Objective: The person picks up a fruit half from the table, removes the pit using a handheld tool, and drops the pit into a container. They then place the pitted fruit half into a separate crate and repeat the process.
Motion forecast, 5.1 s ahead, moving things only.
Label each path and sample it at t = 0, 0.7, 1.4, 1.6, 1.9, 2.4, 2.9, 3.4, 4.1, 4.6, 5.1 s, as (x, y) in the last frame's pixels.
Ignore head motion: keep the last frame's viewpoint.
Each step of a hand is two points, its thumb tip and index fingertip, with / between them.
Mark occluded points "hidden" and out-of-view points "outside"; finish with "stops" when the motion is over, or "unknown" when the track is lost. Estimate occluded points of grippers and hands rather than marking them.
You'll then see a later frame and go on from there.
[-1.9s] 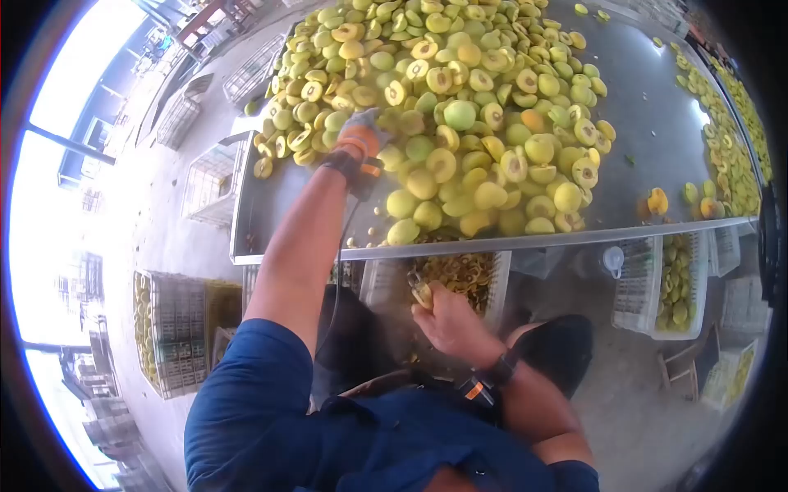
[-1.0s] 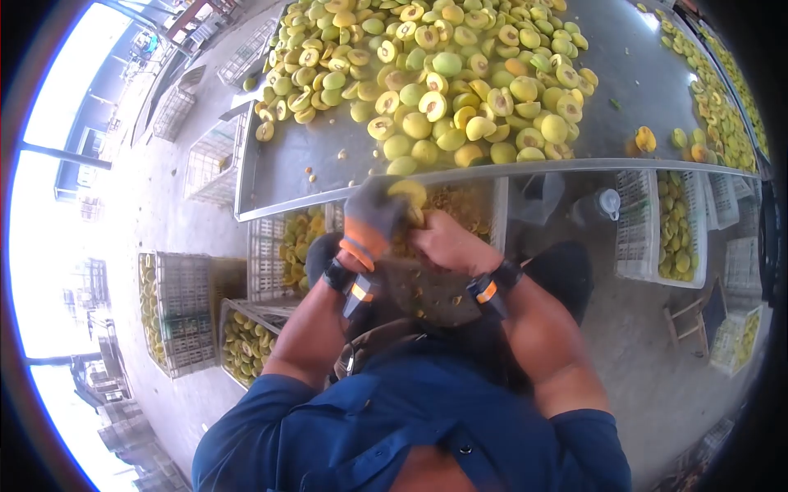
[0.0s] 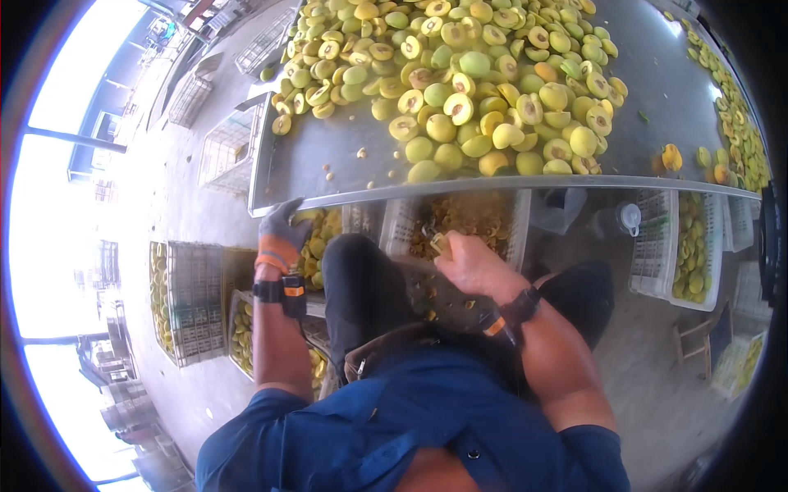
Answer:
pitting tool with yellowish handle: (437, 241) (440, 210) (449, 218) (445, 222) (438, 222) (432, 237) (435, 248) (438, 231) (453, 201) (448, 222) (439, 244)
yellow-green fruit half: (403, 128) (398, 143) (429, 187) (427, 192) (425, 197) (424, 203) (368, 206) hidden hidden hidden hidden
yellow-green fruit half: (410, 101) (410, 101) (410, 101) (410, 101) (410, 101) (410, 101) (410, 101) (410, 101) (430, 167) (431, 198) (435, 211)
left hand: (305, 216)/(301, 196) (397, 141)/(392, 128) (431, 202)/(420, 179) (432, 202)/(423, 181) (414, 185)/(416, 176) (422, 203)/(419, 180) (354, 191)/(362, 185) (393, 108)/(384, 93) (432, 176)/(431, 150) (421, 185)/(429, 168) (432, 209)/(437, 183)
right hand: (442, 258)/(452, 252) (436, 225)/(444, 218) (440, 237)/(440, 227) (437, 241)/(434, 241) (424, 239)/(420, 230) (420, 258)/(433, 266) (424, 269)/(429, 277) (430, 247)/(434, 244) (448, 219)/(453, 203) (440, 248)/(435, 253) (426, 266)/(439, 275)

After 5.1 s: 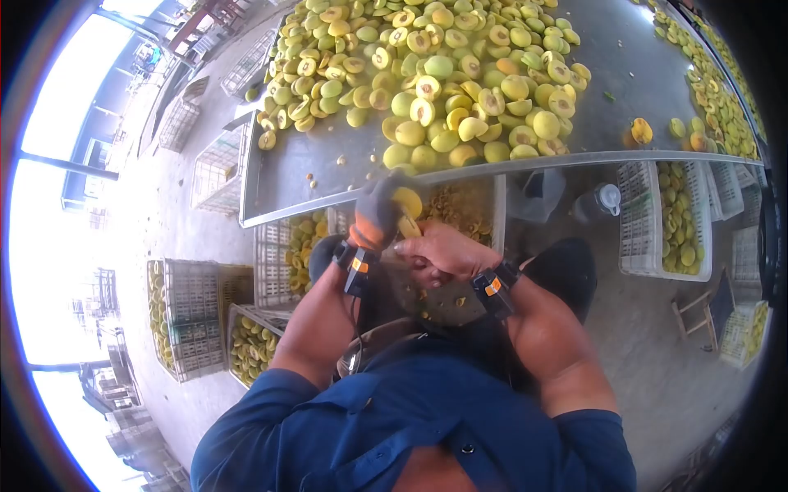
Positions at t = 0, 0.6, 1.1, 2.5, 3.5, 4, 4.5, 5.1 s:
pitting tool with yellowish handle: (409, 226) (423, 225) (416, 207) (409, 223) (427, 202) (431, 191) (433, 199) (421, 215)
yellow-green fruit half: (392, 128) (392, 128) (389, 122) (411, 199) hidden hidden hidden hidden
yellow-green fruit half: (410, 134) (410, 134) (410, 134) (410, 134) (419, 112) (408, 167) (413, 183) (402, 200)
left hand: (405, 200)/(407, 175) (289, 211)/(288, 214) (392, 124)/(394, 108) (414, 196)/(417, 173) (411, 125)/(401, 121) (401, 182)/(397, 151) (392, 181)/(411, 163) (410, 201)/(406, 171)
right hand: (398, 248)/(412, 255) (414, 243)/(419, 250) (409, 221)/(409, 221) (398, 244)/(402, 251) (420, 216)/(417, 215) (417, 207)/(415, 213) (426, 213)/(427, 204) (421, 231)/(424, 221)

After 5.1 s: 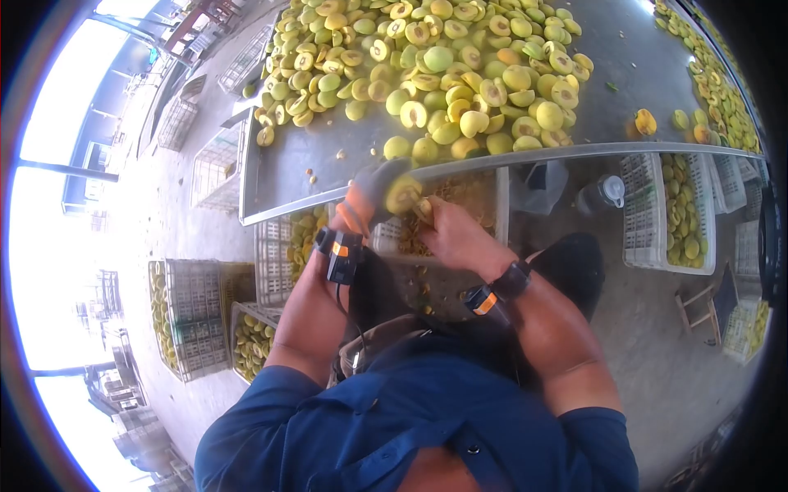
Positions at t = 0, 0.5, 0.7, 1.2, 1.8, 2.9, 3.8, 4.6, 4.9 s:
pitting tool with yellowish handle: (424, 209) (419, 204) (419, 205) (411, 229) (424, 225) (431, 199) (420, 221) (429, 209) (427, 196)
yellow-green fruit half: (402, 165) (402, 165) (402, 165) (402, 165) (402, 165) (413, 188) (390, 192) hidden hidden
yellow-green fruit half: (396, 149) (396, 149) (396, 149) (396, 149) (396, 149) (396, 149) (396, 149) (397, 139) (380, 160)
left hand: (412, 195)/(408, 164) (403, 170)/(407, 165) (399, 169)/(397, 158) (411, 193)/(412, 174) (285, 200)/(277, 194) (405, 183)/(406, 166) (388, 192)/(391, 174) (401, 146)/(401, 124) (392, 174)/(388, 140)
right hand: (424, 226)/(427, 215) (421, 223)/(424, 215) (412, 222)/(411, 211) (407, 254)/(411, 256) (419, 242)/(423, 242) (423, 220)/(422, 210) (412, 247)/(425, 253) (424, 224)/(427, 221) (418, 208)/(419, 205)

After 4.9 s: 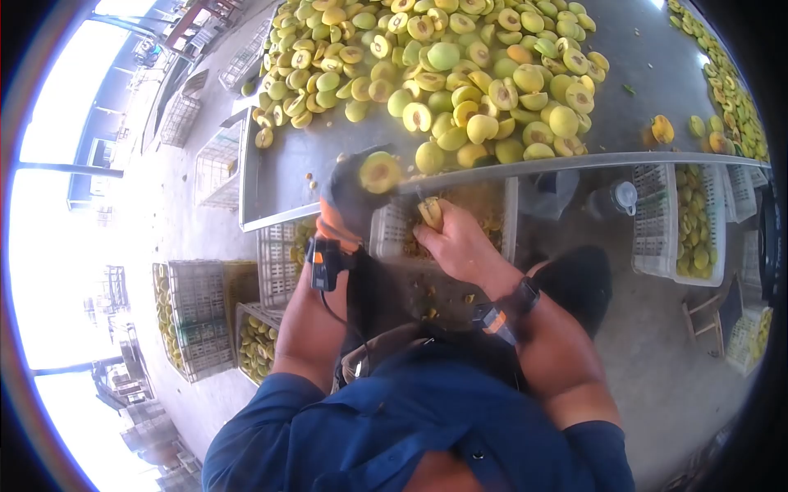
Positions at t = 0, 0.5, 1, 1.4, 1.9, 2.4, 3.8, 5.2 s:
pitting tool with yellowish handle: (430, 213) (439, 217) (433, 224) (433, 219) (428, 225) (423, 237) (415, 257) (441, 211)
yellow-green fruit half: (379, 172) (413, 201) (416, 201) (417, 206) (415, 213) (415, 211) hidden hidden
yellow-green fruit half: (430, 157) (430, 157) (430, 157) (430, 157) (430, 157) (430, 157) (430, 157) (396, 178)
left hand: (392, 188)/(388, 151) (412, 211)/(412, 190) (418, 198)/(421, 185) (414, 208)/(425, 180) (408, 223)/(426, 190) (404, 191)/(407, 175) (421, 212)/(420, 196) (399, 188)/(393, 161)
right hand: (419, 227)/(421, 221) (426, 233)/(427, 226) (424, 239)/(420, 243) (422, 239)/(418, 244) (426, 241)/(429, 252) (412, 255)/(412, 257) (405, 283)/(421, 293) (429, 230)/(428, 224)

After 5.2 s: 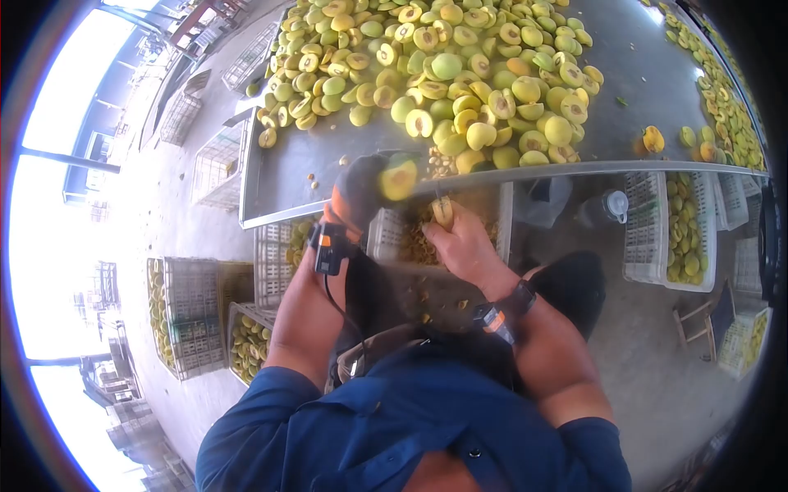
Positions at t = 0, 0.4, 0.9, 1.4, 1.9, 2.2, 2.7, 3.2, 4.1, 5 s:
pitting tool with yellowish handle: (442, 210) (435, 233) (435, 229) (425, 245) (433, 240) (433, 234) (432, 218) (435, 230) (441, 220) (427, 228)
yellow-green fruit half: (398, 180) (414, 221) (419, 213) (422, 220) (350, 226) hidden hidden hidden hidden hidden
yellow-green fruit half: (419, 123) (419, 123) (419, 123) (419, 123) (419, 123) (419, 123) (415, 137) (406, 197) (419, 202) (411, 212)
left hand: (401, 189)/(396, 163) (418, 210)/(423, 189) (415, 208)/(416, 186) (422, 215)/(422, 189) (344, 215)/(349, 201) (302, 188)/(297, 178) (415, 135)/(406, 120) (404, 204)/(395, 188) (421, 212)/(409, 199) (400, 201)/(400, 191)
right hand: (430, 227)/(428, 222) (427, 250)/(426, 243) (424, 251)/(424, 258) (412, 270)/(425, 277) (421, 260)/(428, 265) (424, 252)/(428, 255) (426, 238)/(428, 232) (423, 247)/(419, 244) (432, 237)/(437, 227) (420, 253)/(418, 258)

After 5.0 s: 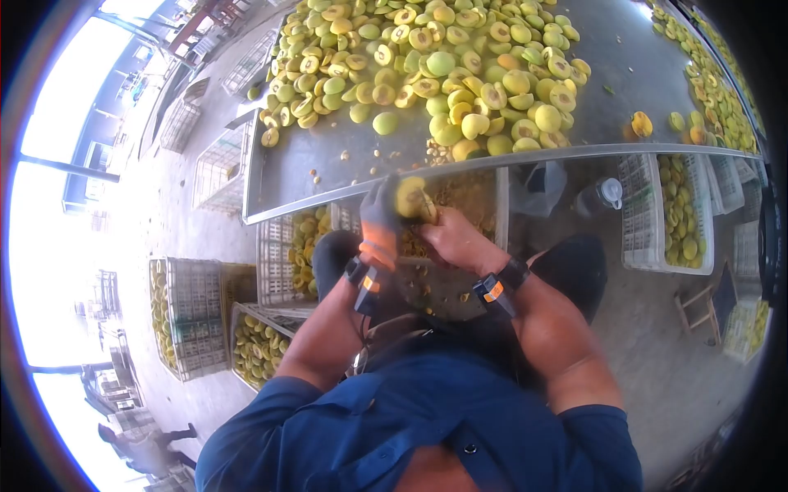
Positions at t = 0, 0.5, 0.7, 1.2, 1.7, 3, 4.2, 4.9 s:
pitting tool with yellowish handle: (427, 209) (426, 211) (423, 212) (425, 219) (430, 229) (427, 205) (432, 212) (433, 192)
yellow-green fruit half: (411, 197) (415, 193) (413, 194) (418, 196) (340, 207) hidden hidden hidden
green-skinned fruit half: (385, 123) (385, 123) (385, 123) (385, 123) (385, 123) (401, 186) hidden hidden
yellow-green fruit half: (359, 112) (359, 112) (359, 112) (359, 112) (359, 112) (359, 112) (359, 112) (409, 177)
left hand: (400, 186)/(400, 178) (407, 186)/(402, 169) (406, 186)/(400, 171) (407, 175)/(409, 176) (325, 190)/(328, 185) (408, 194)/(402, 171) (326, 122)/(312, 120) (392, 172)/(411, 162)
right hand: (421, 233)/(419, 239) (420, 232)/(414, 227) (420, 232)/(416, 229) (414, 240)/(422, 247) (422, 248)/(433, 253) (416, 222)/(412, 216) (424, 224)/(433, 225) (420, 206)/(416, 203)

